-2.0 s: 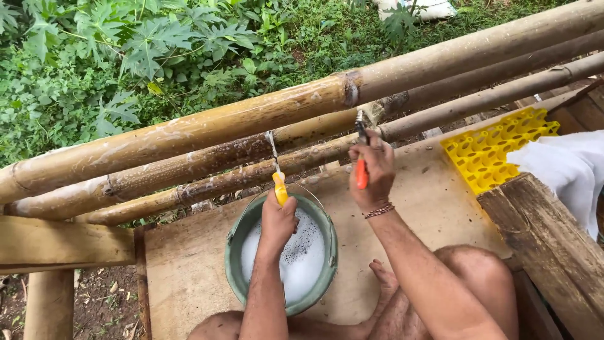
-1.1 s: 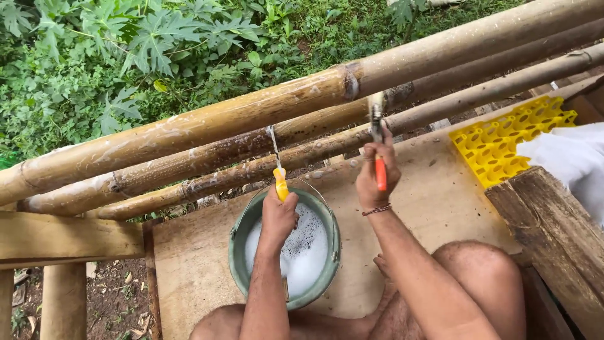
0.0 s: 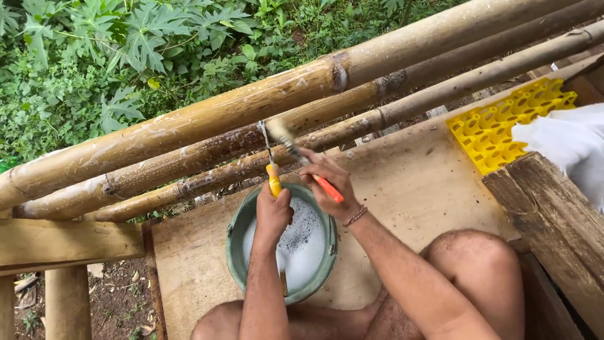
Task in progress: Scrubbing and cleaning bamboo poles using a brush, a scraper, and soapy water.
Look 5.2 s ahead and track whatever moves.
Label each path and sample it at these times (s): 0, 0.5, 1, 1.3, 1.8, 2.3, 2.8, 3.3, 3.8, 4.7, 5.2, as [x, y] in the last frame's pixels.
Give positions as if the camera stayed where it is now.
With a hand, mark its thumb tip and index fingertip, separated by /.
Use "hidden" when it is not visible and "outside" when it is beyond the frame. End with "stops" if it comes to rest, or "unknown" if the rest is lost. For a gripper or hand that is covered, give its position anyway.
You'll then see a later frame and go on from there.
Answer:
orange-handled brush: [304, 159] [310, 157] [304, 161] [361, 137] [360, 142] [361, 141] [361, 140] [367, 135] [360, 135] [375, 131] [364, 136]
right hand: [299, 176]/[299, 175] [307, 172]/[305, 171] [303, 176]/[302, 174] [352, 143]/[350, 145] [351, 145]/[351, 145] [351, 148]/[349, 149] [349, 147]/[350, 147] [355, 139]/[354, 145] [349, 140]/[347, 144] [365, 134]/[363, 136] [355, 137]/[352, 141]

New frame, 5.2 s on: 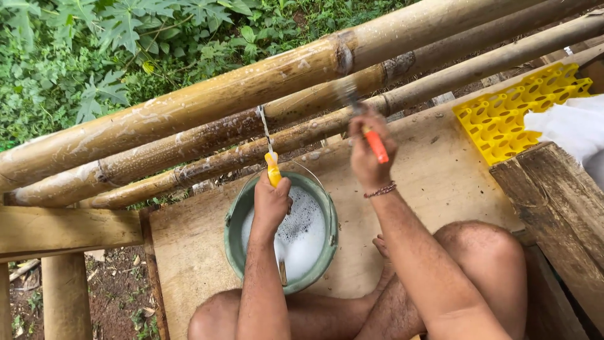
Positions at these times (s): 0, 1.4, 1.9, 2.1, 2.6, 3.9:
orange-handled brush: [361, 120] [324, 137] [369, 106] [347, 113] [355, 103] [374, 99]
yellow-handled scraper: [271, 153] [269, 151] [271, 153] [267, 153] [265, 152] [309, 134]
left hand: [283, 180]/[282, 178] [283, 180]/[282, 176] [286, 180]/[284, 177] [282, 181]/[281, 177] [281, 181]/[280, 178] [321, 165]/[315, 163]
right hand: [352, 122]/[349, 126] [318, 142]/[317, 147] [356, 105]/[356, 110] [332, 119]/[335, 115] [353, 109]/[349, 107] [366, 104]/[366, 109]

